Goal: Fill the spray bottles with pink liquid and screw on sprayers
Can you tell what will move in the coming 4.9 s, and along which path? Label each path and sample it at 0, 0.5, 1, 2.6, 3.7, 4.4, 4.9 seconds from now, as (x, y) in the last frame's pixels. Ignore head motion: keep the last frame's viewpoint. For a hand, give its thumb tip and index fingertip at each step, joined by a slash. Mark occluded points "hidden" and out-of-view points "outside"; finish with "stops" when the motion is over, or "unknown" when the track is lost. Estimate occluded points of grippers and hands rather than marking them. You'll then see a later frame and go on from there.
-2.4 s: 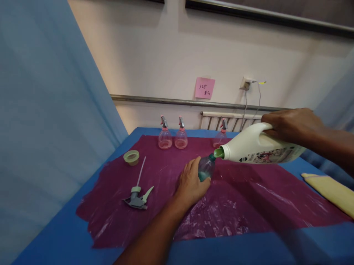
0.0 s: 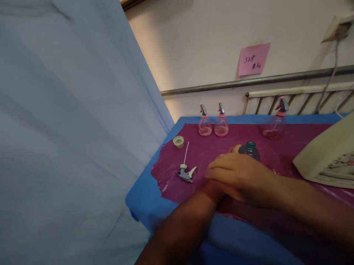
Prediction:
gray sprayer head with green trigger: (185, 174) (182, 174) (261, 107) (246, 135) (247, 131) stops

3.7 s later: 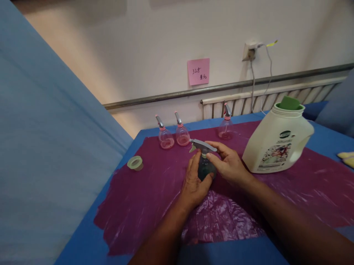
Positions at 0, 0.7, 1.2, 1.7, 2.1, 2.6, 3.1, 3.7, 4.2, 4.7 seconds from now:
teal spray bottle: (206, 168) (205, 169) (206, 168) (208, 168) (209, 167) (210, 166) (202, 133) stops
gray sprayer head with green trigger: (203, 146) (203, 147) (204, 147) (205, 146) (206, 146) (208, 142) (202, 112) (199, 115) stops
clear pink spray bottle: (225, 130) (225, 130) (225, 130) (225, 130) (225, 130) (225, 130) (225, 130) (225, 130) (222, 134) (210, 165)
gray sprayer head with pink trigger: (227, 111) (227, 111) (227, 111) (227, 111) (227, 111) (227, 111) (227, 111) (227, 111) (227, 110) (215, 131)
left hand: (211, 174)/(200, 151) (211, 174)/(199, 151) (211, 174)/(200, 151) (213, 175)/(202, 150) (212, 176)/(203, 150) (211, 176)/(197, 150) (207, 175)/(211, 166) (208, 174)/(211, 166) (208, 174)/(211, 168) (213, 172)/(200, 153)
right hand: (206, 154)/(204, 143) (208, 155)/(204, 142) (207, 157)/(205, 140) (208, 157)/(207, 139) (206, 157)/(208, 144) (205, 154)/(206, 146) (198, 122)/(202, 118) (201, 120)/(203, 111) (223, 109)/(224, 109) (211, 134)/(211, 130)

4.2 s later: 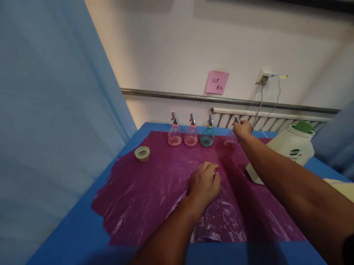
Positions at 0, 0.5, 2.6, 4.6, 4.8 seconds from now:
clear pink spray bottle: (231, 141) (230, 163) (222, 171) hidden (223, 169)
gray sprayer head with pink trigger: (237, 121) (233, 135) (230, 158) (153, 194) (153, 194)
left hand: (216, 175)/(220, 169) (223, 173)/(214, 153) (229, 181)/(221, 160) unknown
right hand: (235, 119)/(235, 120) (233, 136)/(230, 134) (230, 162)/(232, 149) unknown

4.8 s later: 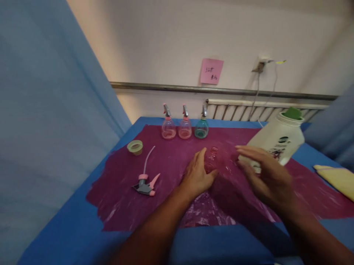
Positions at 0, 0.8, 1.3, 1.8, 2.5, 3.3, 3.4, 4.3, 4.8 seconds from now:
white detergent jug with green spout: (278, 140) (268, 144) (268, 143) (266, 146) (267, 142) (272, 141) (272, 141) (274, 139) (275, 138)
right hand: (239, 165)/(235, 152) (276, 144)/(273, 145) (283, 135)/(280, 134) (279, 133)/(282, 134) (277, 128)/(284, 126) (282, 126)/(288, 122) (282, 125)/(289, 122) (285, 121)/(295, 120) (283, 119)/(293, 119)

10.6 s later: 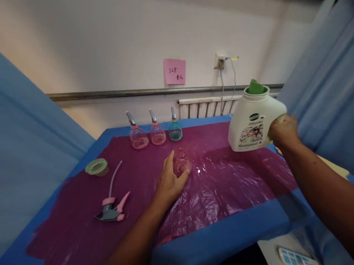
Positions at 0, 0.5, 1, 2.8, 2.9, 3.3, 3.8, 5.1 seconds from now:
gray sprayer head with pink trigger: (111, 213) (111, 213) (111, 213) (114, 219) (116, 219) (113, 215) (185, 126) (186, 141)
left hand: (186, 169)/(173, 151) (187, 168)/(173, 151) (188, 169)/(174, 151) (108, 227)/(117, 204) (110, 228)/(120, 207) (116, 223)/(120, 207) (181, 135)/(180, 127) (186, 150)/(183, 144)

